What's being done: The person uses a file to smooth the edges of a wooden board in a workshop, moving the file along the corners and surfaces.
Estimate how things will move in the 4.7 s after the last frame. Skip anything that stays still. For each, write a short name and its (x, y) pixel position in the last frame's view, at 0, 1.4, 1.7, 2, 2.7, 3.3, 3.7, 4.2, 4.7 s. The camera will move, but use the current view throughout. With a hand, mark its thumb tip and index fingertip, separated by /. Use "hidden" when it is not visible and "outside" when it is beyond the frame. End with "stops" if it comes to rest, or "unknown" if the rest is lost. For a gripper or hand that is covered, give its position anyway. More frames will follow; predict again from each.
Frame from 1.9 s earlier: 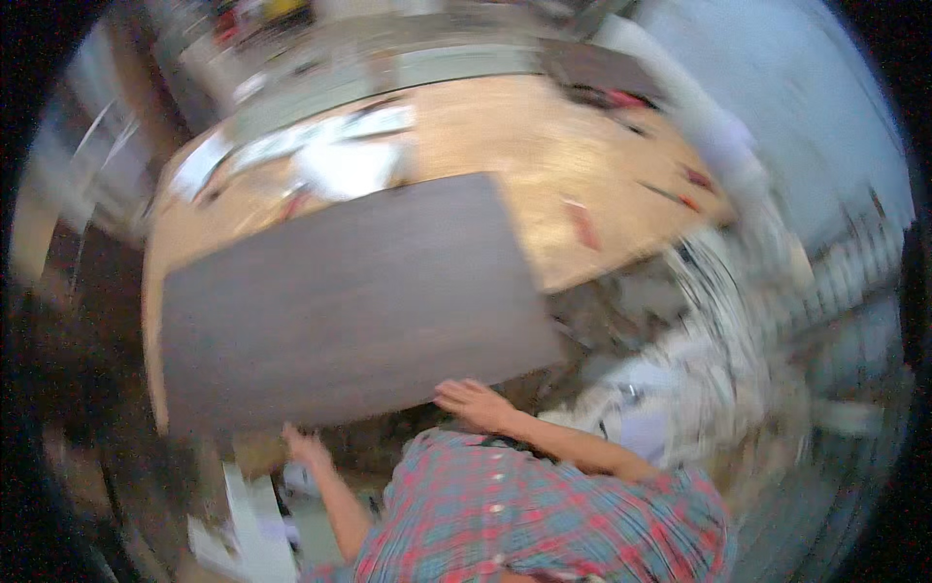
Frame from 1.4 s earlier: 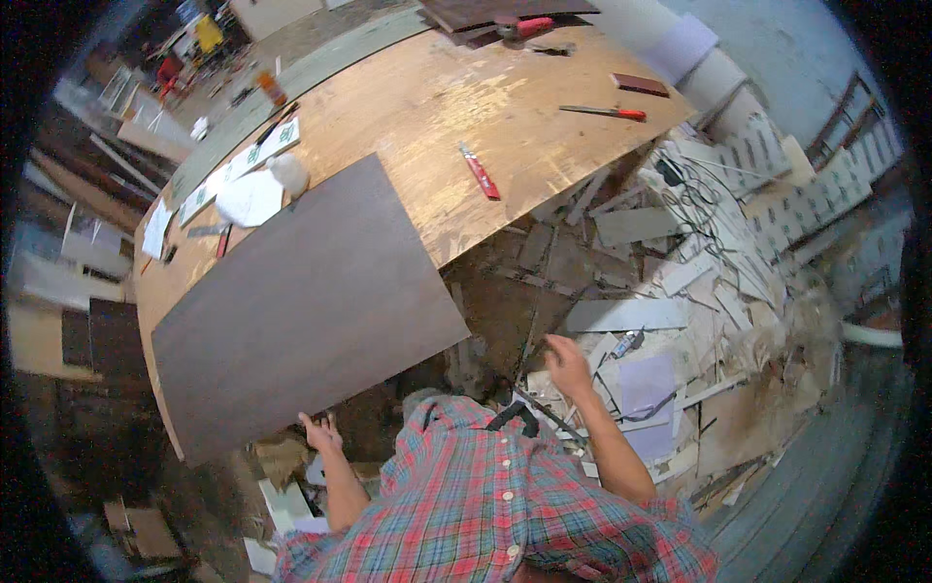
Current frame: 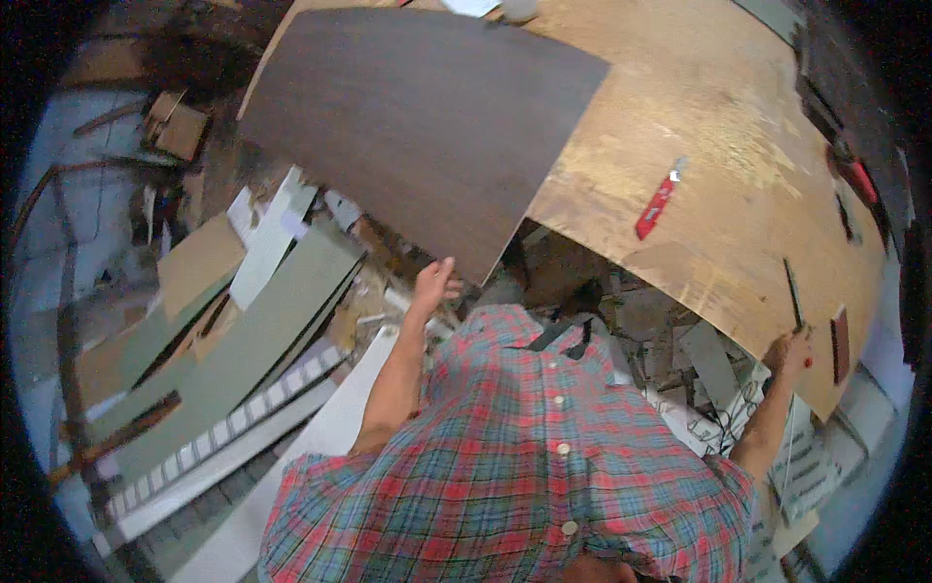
dark brown laminated board: (422, 124) (439, 146) (444, 148) (450, 146) (450, 149) (456, 134) (460, 132) stops
metal file with red handle: (795, 306) (397, 266) (402, 238) (402, 242) (416, 263) (420, 286) (429, 294) (444, 302) (466, 292)
left hand: (450, 259)/(453, 266) (479, 120)/(494, 90) (490, 89)/(504, 56) (481, 87)/(499, 59) (490, 86)/(508, 58) (479, 76)/(498, 52) (481, 74)/(498, 50) (482, 72)/(501, 54) (487, 70)/(506, 50)
right hand: (790, 332)/(804, 327) (412, 323)/(418, 298) (426, 298)/(428, 266) (435, 286)/(437, 256) (443, 312)/(451, 283) (442, 324)/(446, 297) (450, 330)/(456, 302) (473, 328)/(479, 300) (497, 312)/(505, 287)

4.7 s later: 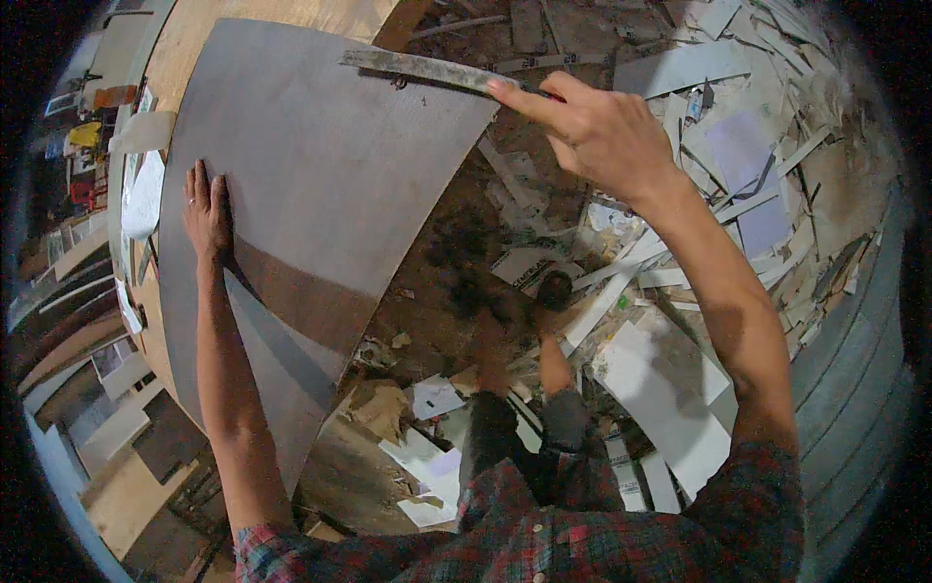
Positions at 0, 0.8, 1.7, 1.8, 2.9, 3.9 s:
dark brown laminated board: (299, 219) (284, 229) (284, 229) (284, 227) (316, 243) (305, 262)
metal file with red handle: (460, 77) (679, 283) (611, 254) (550, 259) (448, 240) (361, 284)
left hand: (213, 179)/(198, 160) (560, 184)/(545, 140) (333, 241)/(321, 223) (281, 215)/(264, 187) (243, 220)/(229, 179) (240, 214)/(226, 176)
right hand: (559, 123)/(500, 93) (675, 316)/(684, 291) (619, 316)/(630, 262) (570, 342)/(567, 287) (488, 317)/(486, 274) (411, 346)/(397, 307)

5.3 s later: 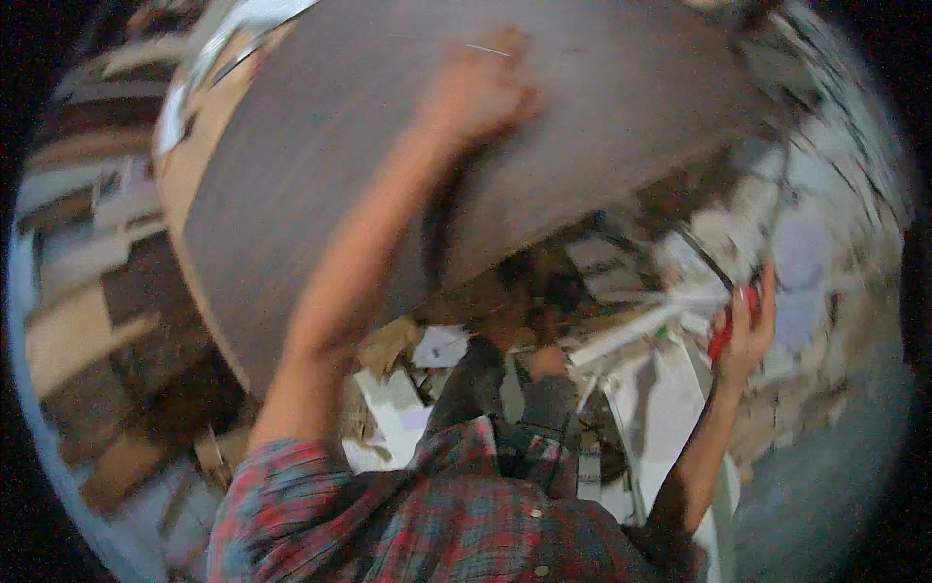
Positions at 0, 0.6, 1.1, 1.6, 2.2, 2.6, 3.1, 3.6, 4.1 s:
dark brown laminated board: (451, 131) (395, 195) (349, 238) (371, 208) (405, 195) (380, 204) (297, 257) (299, 273) (305, 291)
metal file with red handle: (765, 248) (467, 355) (463, 311) (464, 328) (555, 221) (467, 309) (385, 330) (331, 381) (331, 378)
left hand: (534, 69)/(512, 41) (348, 353)/(314, 297) (357, 343)/(314, 286) (347, 342)/(308, 288) (341, 344)/(303, 290) (353, 346)/(311, 290) (264, 390)/(240, 384) (278, 379)/(284, 371) (271, 378)/(281, 368)
right hand: (739, 293)/(762, 261) (521, 408)/(495, 387) (502, 387)/(463, 354) (528, 382)/(497, 351) (591, 310)/(560, 269) (520, 370)/(480, 343) (415, 377)/(389, 360) (360, 429)/(330, 410) (357, 427)/(328, 406)

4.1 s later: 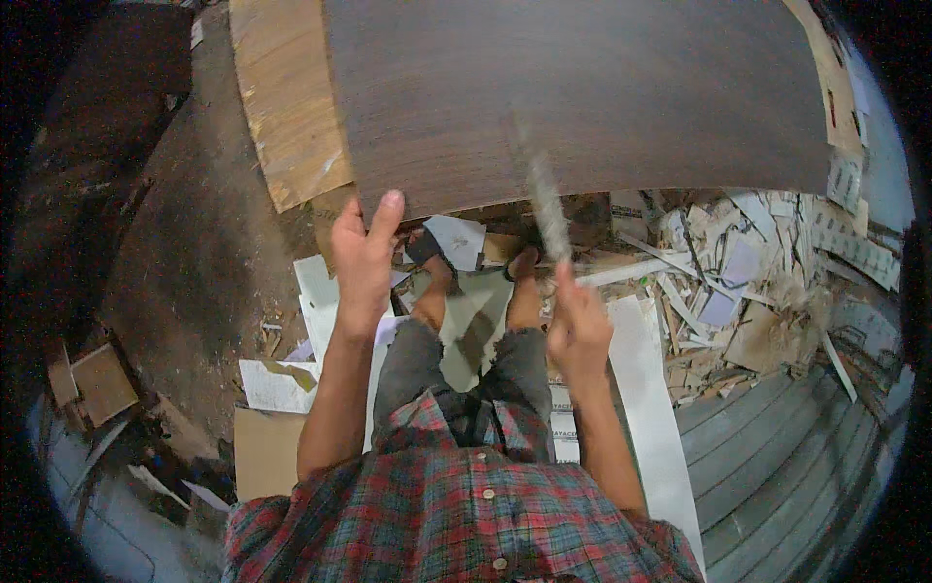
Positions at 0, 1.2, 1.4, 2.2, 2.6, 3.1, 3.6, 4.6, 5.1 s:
dark brown laminated board: (582, 80) (577, 95) (576, 90) (600, 76) (580, 75) (586, 67) (606, 62) (644, 57) (661, 73)
metal file with red handle: (550, 219) (551, 232) (592, 141) (585, 237) (599, 226) (643, 194) (693, 147) (790, 214) (669, 314)
left hand: (392, 190)/(395, 180) (375, 186)/(374, 200) (377, 180)/(378, 196) (444, 119)/(420, 52) outside outside unknown
right hand: (558, 309)/(553, 265) (572, 317)/(578, 275) (597, 245)/(603, 198) (602, 315)/(606, 282) (610, 307)/(615, 272) (645, 276)/(658, 233) (687, 231)/(705, 187) (784, 223)/(781, 219) (667, 323)/(678, 310)

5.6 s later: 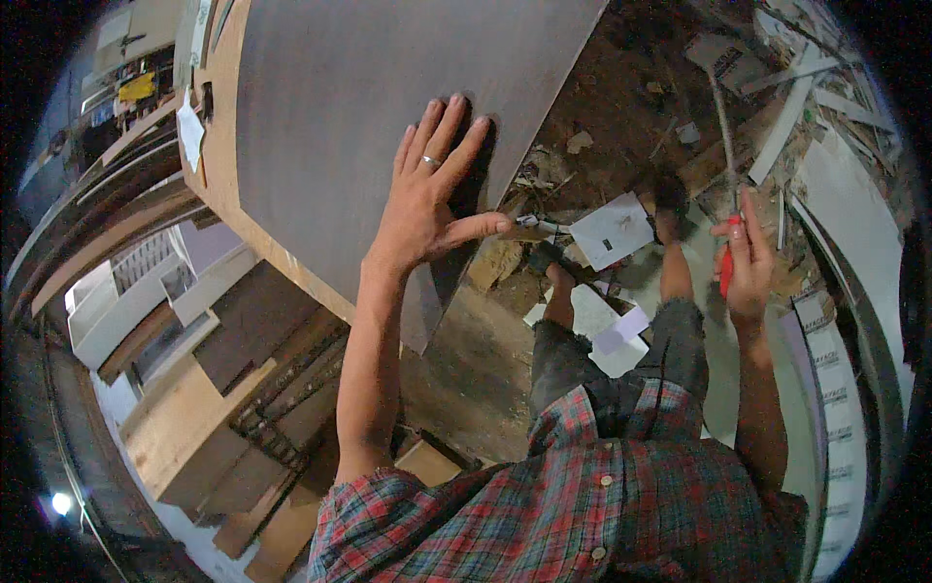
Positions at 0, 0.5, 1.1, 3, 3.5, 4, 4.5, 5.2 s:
dark brown laminated board: (393, 109) (447, 160) (479, 148) hidden (504, 140) (516, 133) (510, 136) (502, 139)
metal file with red handle: (731, 182) (521, 321) (545, 328) (460, 311) (470, 298) (500, 316) (474, 295) (486, 327)
left hand: (514, 224)/(486, 120) (324, 197)/(296, 166) (321, 191)/(295, 153) unknown
right hand: (738, 229)/(744, 194) (547, 374)/(540, 352) (564, 391)/(559, 366) (487, 366)/(476, 339) (494, 363)/(491, 335) (548, 368)/(510, 349) (538, 350)/(494, 336) (542, 358)/(498, 346)

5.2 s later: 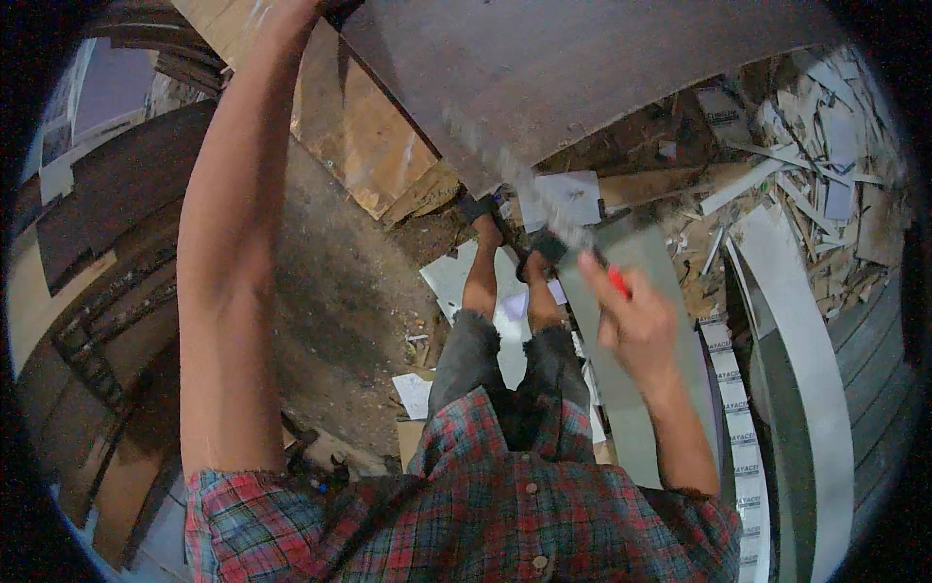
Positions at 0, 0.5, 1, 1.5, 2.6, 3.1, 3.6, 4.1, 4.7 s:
dark brown laminated board: (561, 51) (485, 23) outside outside outside outside outside hidden hidden
metal file with red handle: (549, 211) (566, 113) (662, 55) (756, 85) (617, 400) (673, 342) (826, 207) hidden (843, 132)
left hand: outside outside outside outside (601, 48)/outside (744, 40)/(764, 3) unknown
right hand: (612, 274)/(584, 236) (628, 220)/(602, 167) (680, 174)/(663, 117) (738, 171)/(734, 116) (605, 411)/(613, 399) (658, 360)/(664, 350) (809, 226)/(819, 215) unknown

